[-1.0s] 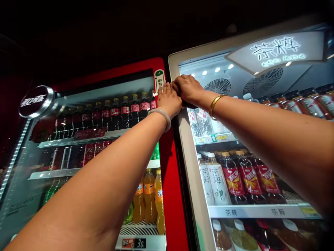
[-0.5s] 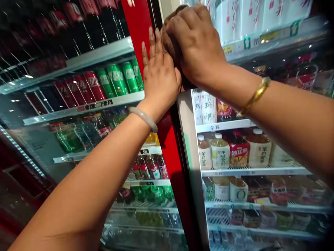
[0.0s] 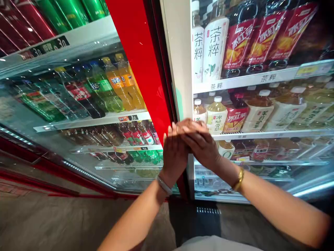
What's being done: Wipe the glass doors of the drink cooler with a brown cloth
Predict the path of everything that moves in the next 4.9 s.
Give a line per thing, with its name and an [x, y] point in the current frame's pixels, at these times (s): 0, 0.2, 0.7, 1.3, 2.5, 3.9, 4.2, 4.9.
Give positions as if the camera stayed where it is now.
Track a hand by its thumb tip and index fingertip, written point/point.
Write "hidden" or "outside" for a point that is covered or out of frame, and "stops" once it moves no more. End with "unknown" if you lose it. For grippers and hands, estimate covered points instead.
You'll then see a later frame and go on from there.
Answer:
brown cloth: [189, 130] [193, 154] [192, 157] [198, 166] [198, 183] [200, 190] [210, 189] [220, 192]
left hand: [183, 145]/[184, 128] [186, 165]/[186, 153] [190, 169]/[189, 158] [192, 175]/[191, 165] [193, 183]/[192, 179] [196, 193]/[197, 190] [203, 193]/[203, 189] [213, 193]/[213, 190]
right hand: [189, 141]/[180, 136] [195, 161]/[184, 164] [197, 167]/[187, 168] [199, 177]/[189, 181] [195, 187]/[192, 188] [199, 195]/[195, 196] [208, 194]/[205, 193] [215, 194]/[215, 193]

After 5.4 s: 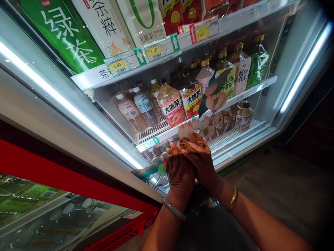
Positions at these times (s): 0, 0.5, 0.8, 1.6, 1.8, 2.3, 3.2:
brown cloth: [194, 142] [204, 128] [210, 135] [224, 132] [231, 123] [238, 117] [268, 101]
left hand: [186, 158]/[179, 145] [194, 150]/[188, 136] [199, 149]/[192, 134] [214, 144]/[213, 128] [213, 144]/[214, 128] [222, 138]/[226, 121] [250, 115]/[253, 95]
right hand: [188, 155]/[183, 150] [201, 146]/[201, 136] [204, 147]/[204, 140] [218, 141]/[220, 133] [229, 137]/[228, 126] [227, 132]/[232, 124] [250, 113]/[257, 106]

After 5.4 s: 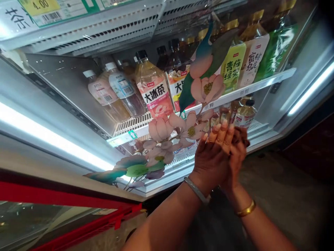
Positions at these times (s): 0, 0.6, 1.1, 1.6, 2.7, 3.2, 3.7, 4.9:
brown cloth: hidden [217, 143] [192, 154] [176, 168] [149, 193] [149, 194] [117, 192] hidden
left hand: [224, 148]/[230, 129] [199, 162]/[201, 143] [178, 173]/[172, 162] [162, 183]/[154, 170] [145, 203]/[143, 187] [143, 206]/[138, 189] [114, 213]/[79, 200] unknown

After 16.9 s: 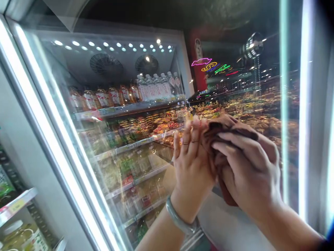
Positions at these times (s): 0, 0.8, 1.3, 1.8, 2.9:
brown cloth: [230, 143] [188, 116] [223, 56] hidden outside
left hand: [210, 150]/[204, 123] [178, 122]/[173, 95] [191, 92]/[188, 56] [201, 62]/[201, 20] outside
right hand: [226, 154]/[215, 143] [192, 119]/[177, 110] [224, 69]/[206, 54] unknown

